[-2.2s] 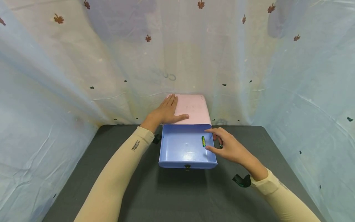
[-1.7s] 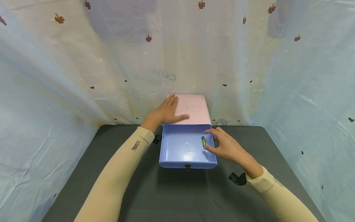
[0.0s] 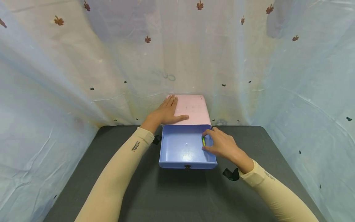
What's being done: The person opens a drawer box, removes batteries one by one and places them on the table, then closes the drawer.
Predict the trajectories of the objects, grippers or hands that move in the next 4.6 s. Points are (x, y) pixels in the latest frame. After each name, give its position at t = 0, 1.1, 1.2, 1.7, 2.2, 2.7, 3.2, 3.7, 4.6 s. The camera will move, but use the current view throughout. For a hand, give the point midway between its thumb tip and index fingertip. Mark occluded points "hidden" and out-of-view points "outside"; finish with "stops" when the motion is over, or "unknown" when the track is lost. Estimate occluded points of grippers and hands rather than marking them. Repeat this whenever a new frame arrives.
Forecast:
green battery: (204, 142) (204, 141) (205, 141) (209, 139) (214, 136) (218, 133) (222, 134) (223, 138) (223, 142)
right hand: (201, 144) (202, 143) (202, 143) (206, 142) (210, 139) (216, 137) (219, 137) (220, 140) (221, 143)

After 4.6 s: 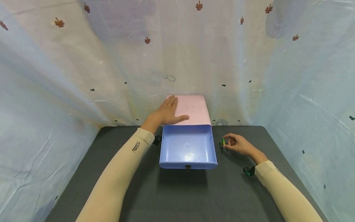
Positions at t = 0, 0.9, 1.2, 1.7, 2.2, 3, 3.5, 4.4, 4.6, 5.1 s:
right hand: (222, 144) (222, 146) (222, 146) (222, 146) (223, 146) (224, 147) (224, 147) (221, 155) (219, 159) (212, 170)

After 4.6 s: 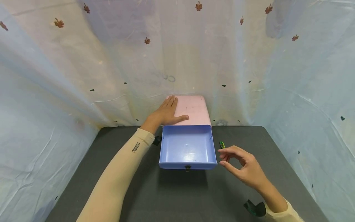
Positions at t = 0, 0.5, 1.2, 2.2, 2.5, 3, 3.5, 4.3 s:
right hand: (219, 160) (212, 171) (201, 180) (191, 180) (189, 180) (186, 177) (186, 176) (186, 174)

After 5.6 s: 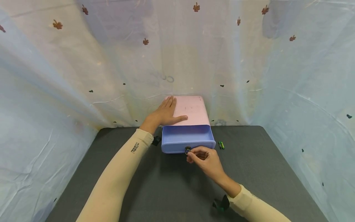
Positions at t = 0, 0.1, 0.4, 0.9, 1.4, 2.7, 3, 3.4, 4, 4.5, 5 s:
blue plastic drawer: (188, 139) (188, 139) (187, 137) (186, 134) (186, 131) stops
right hand: (186, 155) (186, 154) (185, 150) (184, 144) (183, 140) (183, 136) (183, 135) (183, 135) (184, 138) (186, 144) (187, 145)

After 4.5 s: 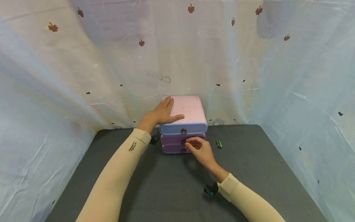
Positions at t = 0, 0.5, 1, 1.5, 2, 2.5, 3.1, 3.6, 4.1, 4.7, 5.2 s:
right hand: (183, 143) (184, 145) (183, 146) (181, 146) (180, 143) (180, 144) (181, 145) (180, 146) (181, 149) (181, 154) (182, 157)

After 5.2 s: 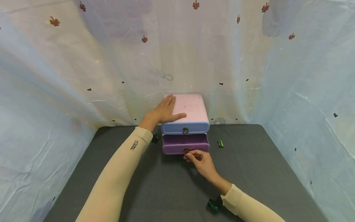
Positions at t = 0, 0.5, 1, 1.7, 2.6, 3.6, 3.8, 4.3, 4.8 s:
purple plastic drawer: (186, 144) (186, 146) (186, 147) (186, 150) (186, 153) stops
right hand: (184, 156) (184, 159) (185, 163) (185, 169) (185, 175) (185, 179) stops

